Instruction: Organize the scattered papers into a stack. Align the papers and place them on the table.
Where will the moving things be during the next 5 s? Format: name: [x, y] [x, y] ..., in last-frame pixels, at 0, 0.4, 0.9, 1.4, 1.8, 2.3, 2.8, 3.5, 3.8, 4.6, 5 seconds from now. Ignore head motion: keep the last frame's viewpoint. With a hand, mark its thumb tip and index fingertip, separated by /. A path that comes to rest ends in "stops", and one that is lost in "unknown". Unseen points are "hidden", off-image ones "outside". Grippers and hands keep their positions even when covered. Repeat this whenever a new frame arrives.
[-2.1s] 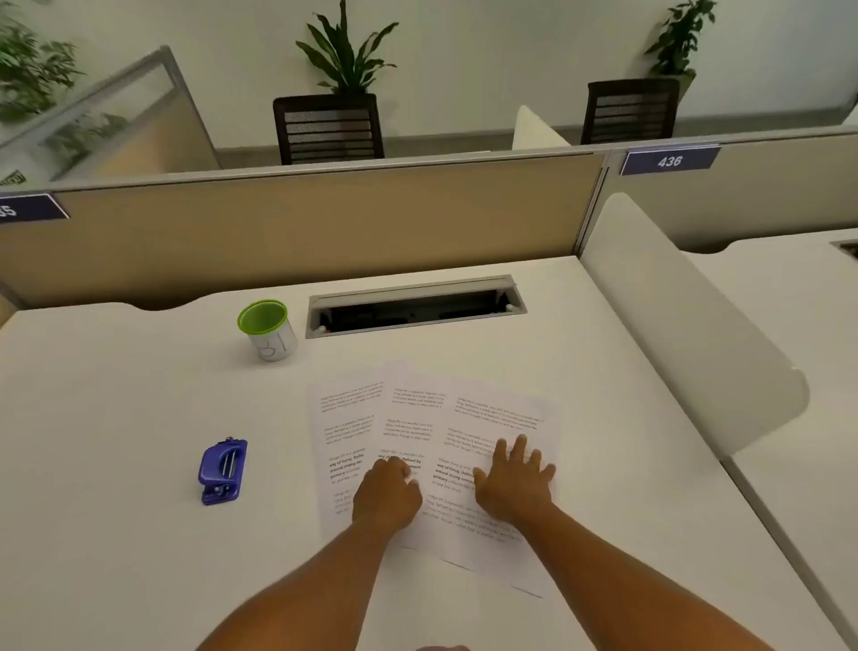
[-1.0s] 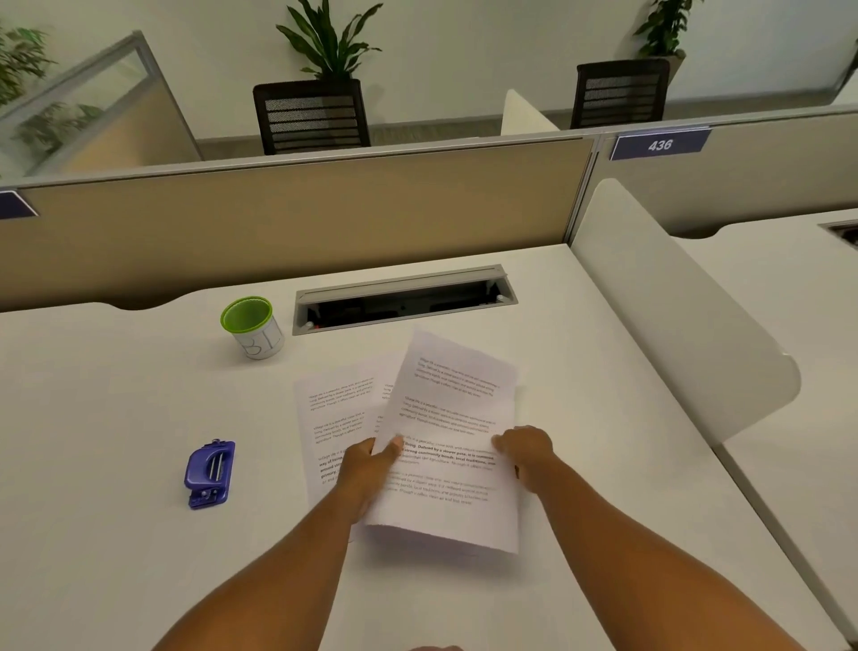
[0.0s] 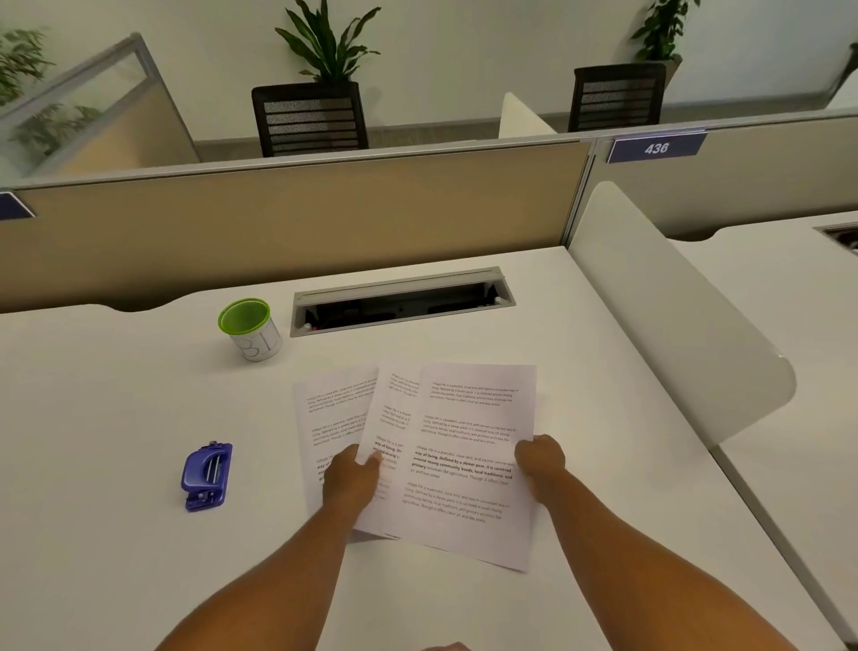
printed paper sheet: [339, 435] [339, 435] [350, 445] [352, 449] [356, 450] [355, 336] [412, 388] [412, 401] [414, 410] [413, 387] [407, 384]
printed paper sheet: [468, 458] [460, 440] [471, 466] [467, 465] [465, 458] [457, 439] [496, 384] hidden hidden hidden hidden
printed paper sheet: [393, 447] [393, 415] [403, 452] [398, 455] [399, 453] [397, 444] hidden hidden hidden hidden hidden
left hand: [378, 451]/[372, 447] [395, 441]/[394, 432] [356, 455]/[359, 460] [358, 480]/[307, 477] [326, 453]/[319, 460] [303, 338]/[313, 336] [359, 388]/[353, 386] [373, 381]/[361, 365] [389, 378]/[379, 365] [383, 370]/[373, 347] [381, 376]/[369, 351]
right hand: [524, 453]/[518, 449] [511, 439]/[508, 431] [518, 457]/[517, 449] [513, 460]/[514, 452] [513, 456]/[509, 448] [513, 434]/[505, 426] [493, 414]/[492, 399] [485, 373]/[471, 379] [457, 372]/[459, 361] [456, 380]/[458, 354] [454, 380]/[453, 352]

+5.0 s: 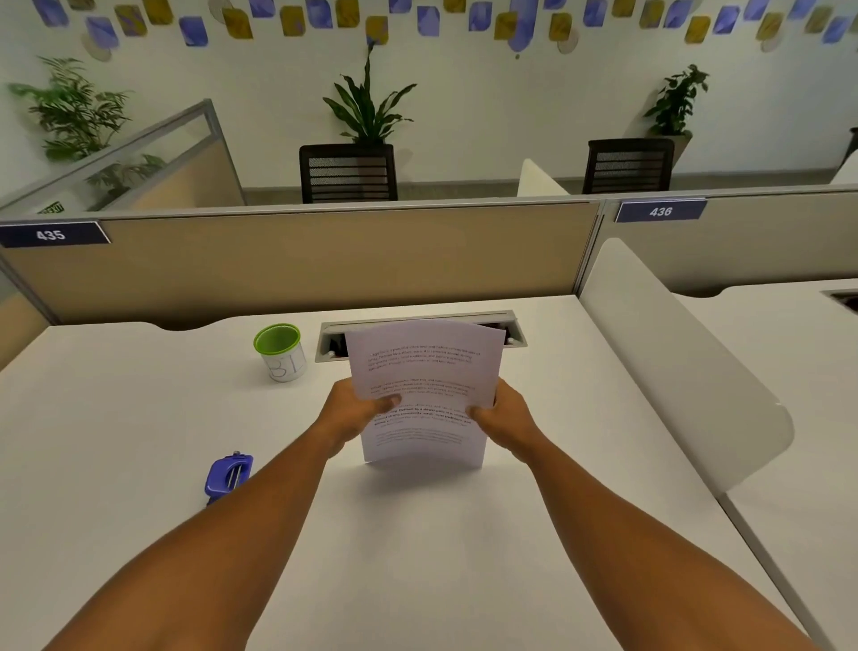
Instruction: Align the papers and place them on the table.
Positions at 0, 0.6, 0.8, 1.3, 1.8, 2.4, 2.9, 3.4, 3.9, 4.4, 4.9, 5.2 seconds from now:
printed paper sheet: [425, 395] [450, 365] [459, 353] [449, 342] [434, 366] [435, 401] [433, 425] [446, 398] [429, 366] [423, 365] [438, 425] [436, 406]
left hand: [400, 396]/[390, 374] [383, 384]/[366, 376] [373, 386]/[348, 379] [384, 370]/[371, 360] [365, 366]/[355, 358] [371, 395]/[362, 386] [356, 435]/[350, 420] [349, 398]/[330, 391] [393, 386]/[381, 373] [384, 375]/[379, 363] [391, 416]/[390, 399] [386, 400]/[382, 385]
right hand: [465, 405]/[466, 380] [485, 394]/[489, 377] [489, 392]/[495, 375] [485, 393]/[497, 368] [505, 398]/[511, 384] [499, 409]/[503, 393] [501, 432]/[495, 417] [507, 424]/[508, 405] [480, 421]/[489, 394] [491, 419]/[494, 404] [487, 444]/[484, 423] [489, 431]/[483, 412]

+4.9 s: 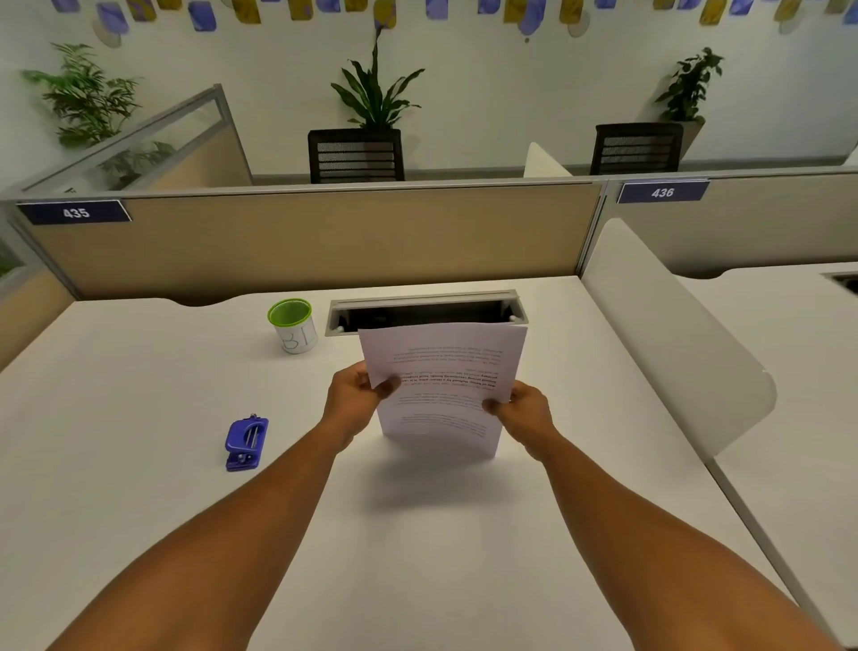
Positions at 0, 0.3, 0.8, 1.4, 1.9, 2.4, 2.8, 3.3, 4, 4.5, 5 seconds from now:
printed paper sheet: [441, 387] [439, 368] [438, 389] [464, 327] [443, 321] [431, 344] [432, 403] [429, 403] [452, 359] [421, 354] [431, 373]
left hand: [397, 377]/[396, 362] [392, 361]/[388, 348] [390, 377]/[385, 364] [382, 383]/[362, 380] [375, 355]/[369, 346] [363, 368]/[354, 361] [363, 392]/[352, 385] [363, 403]/[350, 393] [366, 382]/[354, 378] [397, 377]/[391, 369] [401, 384]/[395, 375]
right hand: [486, 405]/[484, 387] [488, 392]/[483, 376] [494, 393]/[489, 383] [497, 379]/[503, 363] [508, 360]/[529, 345] [507, 375]/[514, 367] [502, 406]/[506, 396] [506, 408]/[504, 403] [517, 408]/[518, 395] [467, 425]/[472, 405] [493, 391]/[499, 387]

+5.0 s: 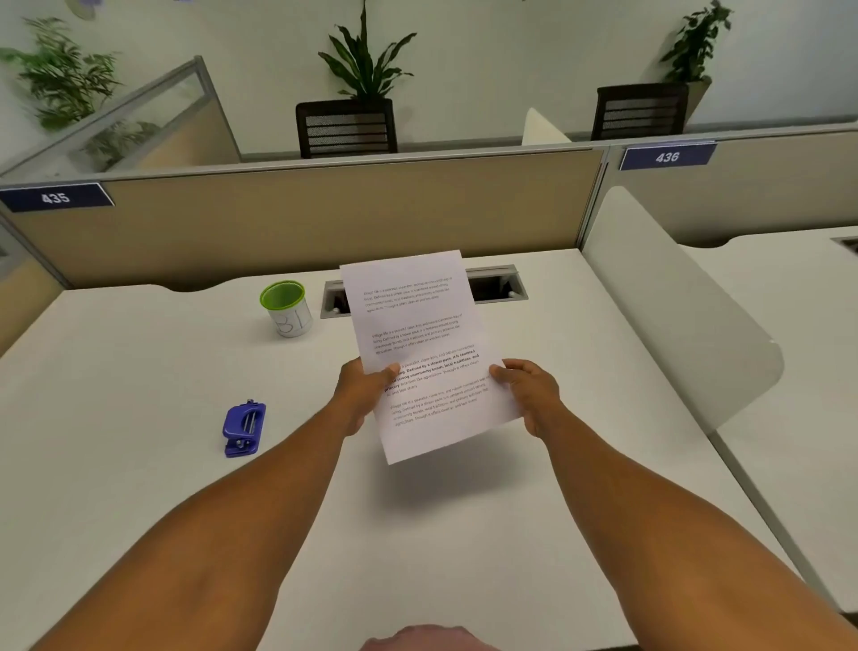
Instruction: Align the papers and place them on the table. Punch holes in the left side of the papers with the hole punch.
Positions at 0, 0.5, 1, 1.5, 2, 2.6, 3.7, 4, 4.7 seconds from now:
printed paper sheet: [428, 353] [437, 371] [438, 388] [433, 397] [424, 405] [412, 394] [417, 392] [422, 398] [425, 414]
blue hole punch: [244, 428] [244, 428] [244, 428] [246, 425] [247, 422] [311, 404] [358, 394] [363, 399] [364, 408]
left hand: [397, 365]/[391, 356] [406, 379]/[401, 370] [338, 385]/[341, 384] [264, 397]/[244, 396] [223, 413]/[223, 434] [291, 395]/[298, 408] [342, 383]/[352, 400] [345, 390]/[356, 407] [351, 396]/[356, 415]
right hand: [492, 369]/[498, 365] [484, 364]/[486, 356] [481, 382]/[480, 373] [474, 390]/[474, 382] [462, 395]/[462, 389] [453, 387]/[452, 378] [458, 386]/[456, 376] [462, 393]/[460, 383] [463, 403]/[456, 398]

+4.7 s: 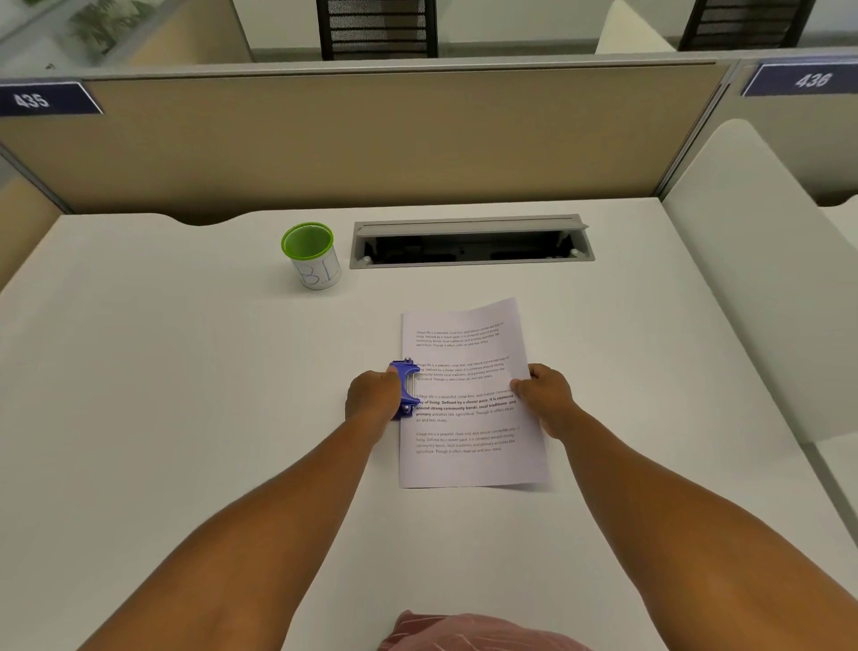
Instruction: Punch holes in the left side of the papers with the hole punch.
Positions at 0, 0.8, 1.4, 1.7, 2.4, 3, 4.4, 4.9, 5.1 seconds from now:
left hand: [388, 371]/[393, 392] [397, 369]/[388, 390] [400, 369]/[378, 370] [399, 370]/[379, 369] [400, 376]/[381, 374] [406, 373]/[384, 371] [414, 433]/[378, 426] [431, 432]/[422, 433] [429, 434]/[424, 435]
right hand: [517, 389]/[508, 382] [515, 373]/[529, 367] [481, 384]/[487, 365] [482, 385]/[488, 367] [481, 386]/[487, 367] [480, 388]/[488, 370] [506, 429]/[515, 402] [516, 427]/[529, 410] [532, 416]/[551, 404]

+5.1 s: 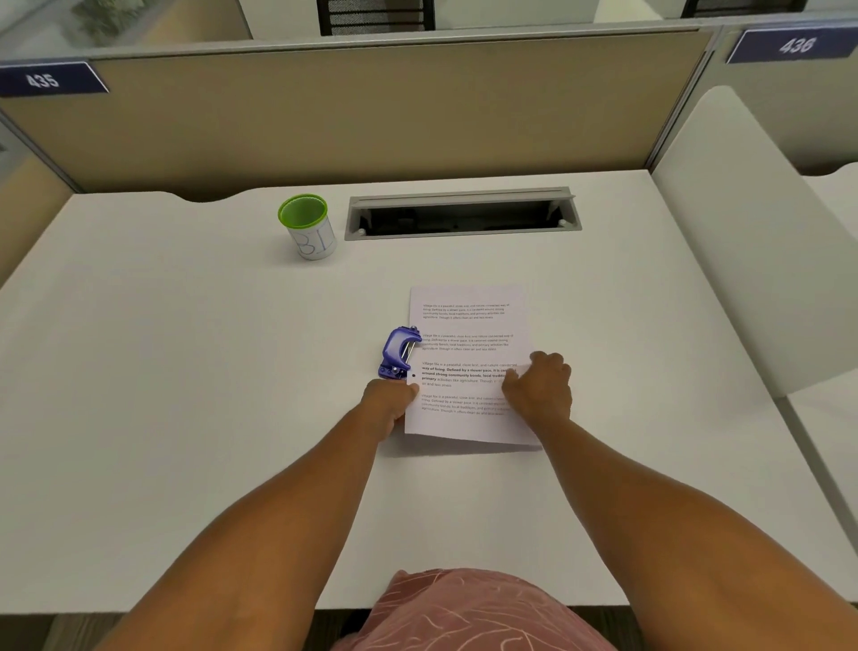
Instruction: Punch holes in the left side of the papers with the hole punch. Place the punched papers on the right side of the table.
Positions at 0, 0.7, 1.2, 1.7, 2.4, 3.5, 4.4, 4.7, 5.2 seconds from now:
printed paper sheet: [469, 364] [471, 366] [467, 366] [465, 364] [464, 363] [476, 362] [502, 315] [510, 306] [524, 250]
left hand: [416, 389]/[412, 391] [399, 348]/[368, 368] [389, 347]/[390, 364] [394, 348]/[394, 360] [395, 336]/[391, 356] [391, 339]/[386, 353] [434, 304]/[434, 312] [445, 315]/[440, 309] [457, 291]/[448, 282]
right hand: [513, 370]/[533, 361] [529, 371]/[522, 374] [527, 373]/[528, 375] [523, 374]/[531, 368] [521, 370]/[522, 364] [530, 363]/[522, 360] [566, 341]/[556, 327] [577, 337]/[567, 319] [586, 289]/[588, 281]

